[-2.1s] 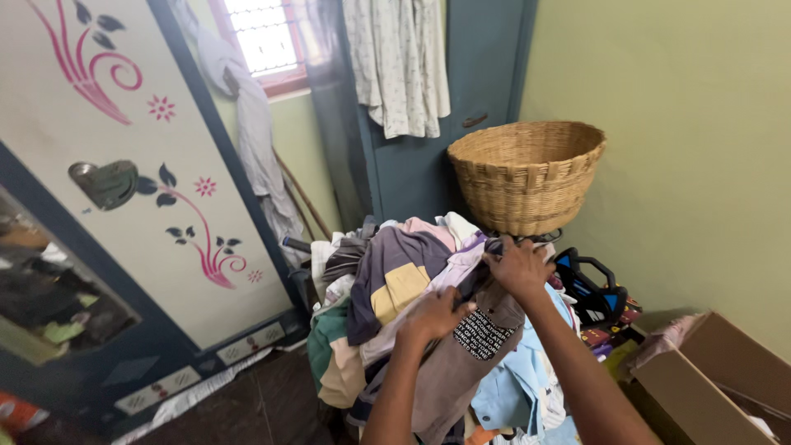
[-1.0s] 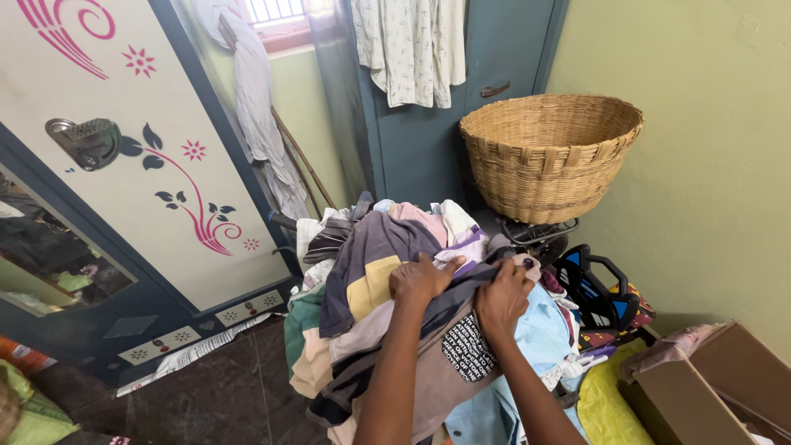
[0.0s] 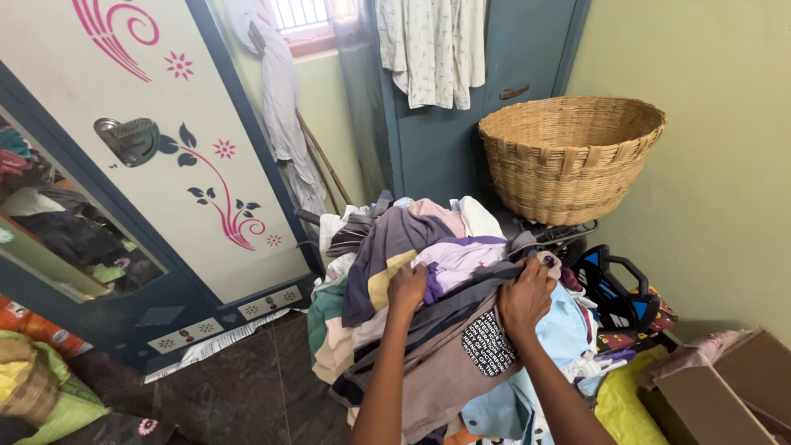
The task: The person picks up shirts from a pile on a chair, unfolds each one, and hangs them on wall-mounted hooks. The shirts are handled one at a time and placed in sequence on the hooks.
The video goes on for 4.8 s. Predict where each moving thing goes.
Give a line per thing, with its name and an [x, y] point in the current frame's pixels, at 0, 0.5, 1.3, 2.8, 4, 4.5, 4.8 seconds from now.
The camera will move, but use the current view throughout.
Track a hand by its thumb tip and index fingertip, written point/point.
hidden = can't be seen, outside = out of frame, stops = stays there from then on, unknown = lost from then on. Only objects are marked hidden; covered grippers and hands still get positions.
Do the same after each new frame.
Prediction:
lavender T-shirt with purple sleeves: [452, 265] [420, 263] [374, 238] [408, 302] [314, 312] [284, 334] [339, 342]
brown printed shirt bunched with dark gray shirt: [457, 352] [454, 355] [446, 350] [446, 373] stops
left hand: [422, 262]/[416, 270] [363, 237]/[371, 239] [341, 150]/[364, 149] [394, 260]/[406, 227] [321, 170]/[345, 151] [199, 144]/[193, 143] [236, 96]/[231, 96]
right hand: [515, 280]/[525, 264] [515, 273]/[522, 257] [445, 273]/[455, 263] [451, 292]/[447, 261] [349, 189]/[340, 189] [350, 276]/[392, 253] [384, 275]/[427, 224]

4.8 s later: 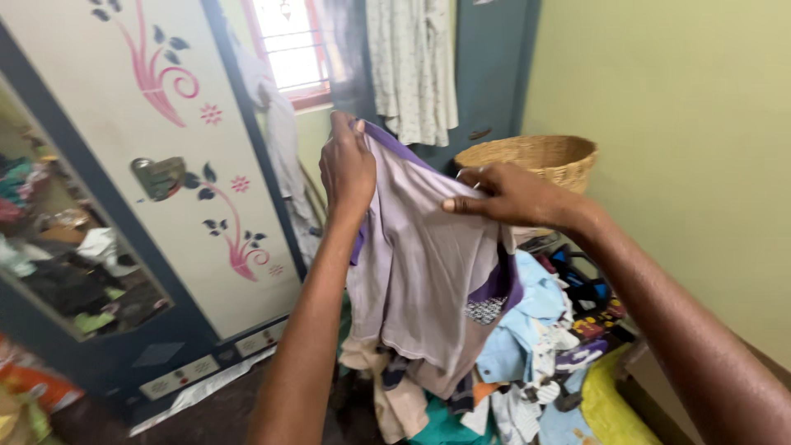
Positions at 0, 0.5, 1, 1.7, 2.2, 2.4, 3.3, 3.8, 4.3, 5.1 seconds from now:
lavender T-shirt with purple sleeves: [423, 253] [654, 280] outside outside outside outside outside outside outside outside
left hand: [360, 120]/[352, 121] [580, 179]/[592, 150] outside outside outside outside outside outside outside outside
right hand: [450, 205]/[463, 185] [751, 165]/outside outside outside outside outside outside unknown

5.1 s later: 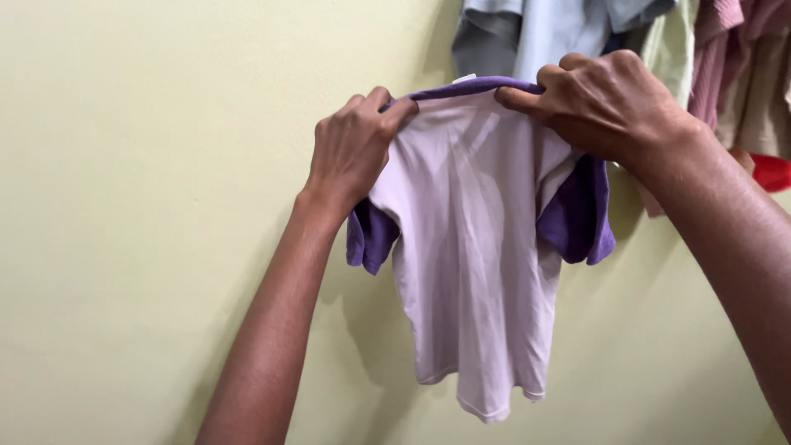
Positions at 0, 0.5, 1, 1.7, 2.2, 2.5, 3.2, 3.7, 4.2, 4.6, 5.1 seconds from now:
lavender T-shirt with purple sleeves: [476, 241] [463, 150] [486, 92] [491, 71] [484, 71] [487, 69] [478, 61] [475, 46] [474, 42] [470, 40] [480, 1]
left hand: [386, 118]/[408, 110] [406, 52]/[433, 40] outside outside outside outside outside outside outside outside outside
right hand: [554, 95]/[502, 87] [543, 28]/[491, 10] outside outside outside outside outside outside outside outside outside

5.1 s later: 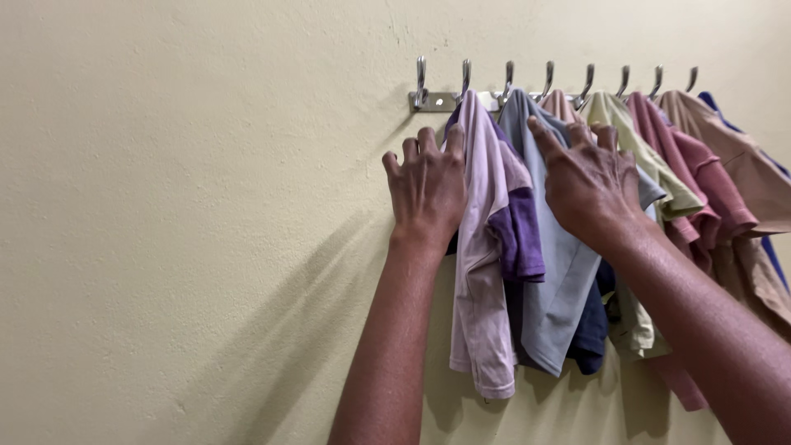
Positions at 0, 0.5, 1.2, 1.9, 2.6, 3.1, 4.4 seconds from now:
left hand: [447, 171]/[449, 132] [446, 168]/[450, 122] [486, 183]/[495, 142] [460, 183]/[491, 125] [438, 178]/[483, 123] outside/[602, 384] unknown
right hand: [569, 172]/[534, 119] [587, 155]/[551, 103] [645, 162]/[594, 102] [742, 154]/[667, 84] outside outside unknown

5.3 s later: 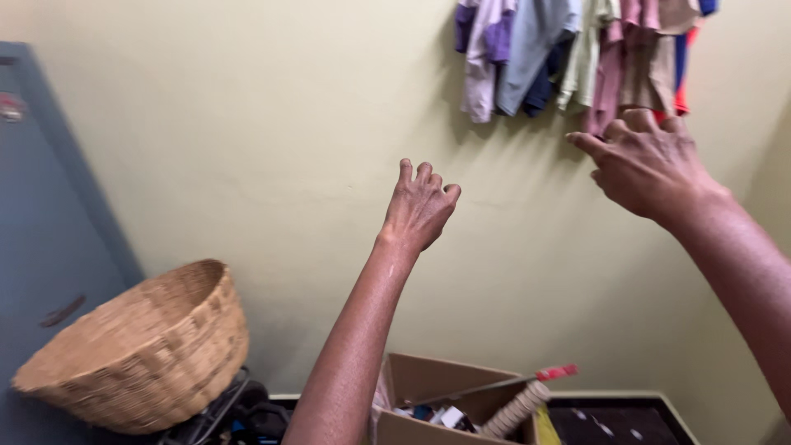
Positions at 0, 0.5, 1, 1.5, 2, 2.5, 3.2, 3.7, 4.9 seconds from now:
left hand: [430, 201]/[436, 201] [550, 244]/[564, 234] [707, 338]/[755, 311] outside outside unknown
right hand: [596, 176]/[574, 136] [771, 263]/[724, 214] outside unknown

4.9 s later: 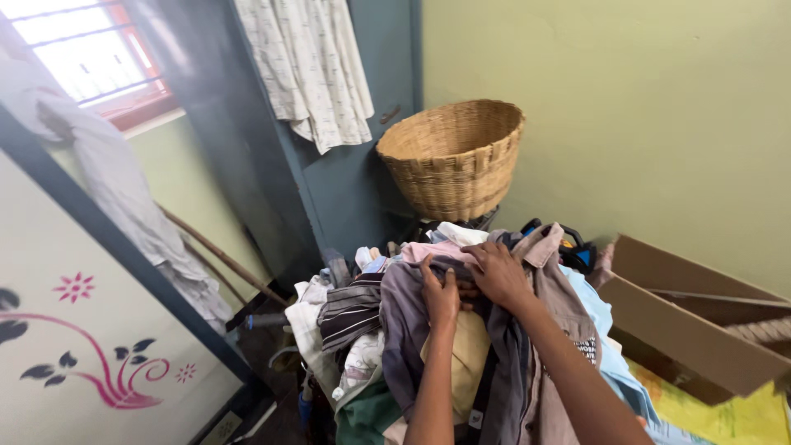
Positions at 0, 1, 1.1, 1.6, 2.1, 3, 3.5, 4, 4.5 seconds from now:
gray-purple and yellow color-block T-shirt: [433, 328] [414, 336] [415, 338] [418, 336] [424, 344] [422, 374] outside outside outside
brown printed shirt bunched with dark gray shirt: [554, 340] [554, 340] [554, 340] [554, 340] [552, 341] [561, 380] [532, 381] outside outside
left hand: [452, 271]/[434, 255] [415, 289]/[395, 280] [411, 290]/[389, 283] [401, 299]/[392, 291] [381, 300]/[367, 295] [301, 311]/[261, 303] [235, 349]/[41, 364] [419, 314]/[399, 299] [411, 333]/[398, 319]
right hand: [469, 266]/[466, 250] [456, 266]/[462, 264] [462, 264]/[466, 263] [466, 260]/[470, 259] [468, 260]/[471, 250] [514, 262]/[513, 227] [465, 301]/[463, 264] [474, 269]/[448, 270] [433, 331]/[444, 352]

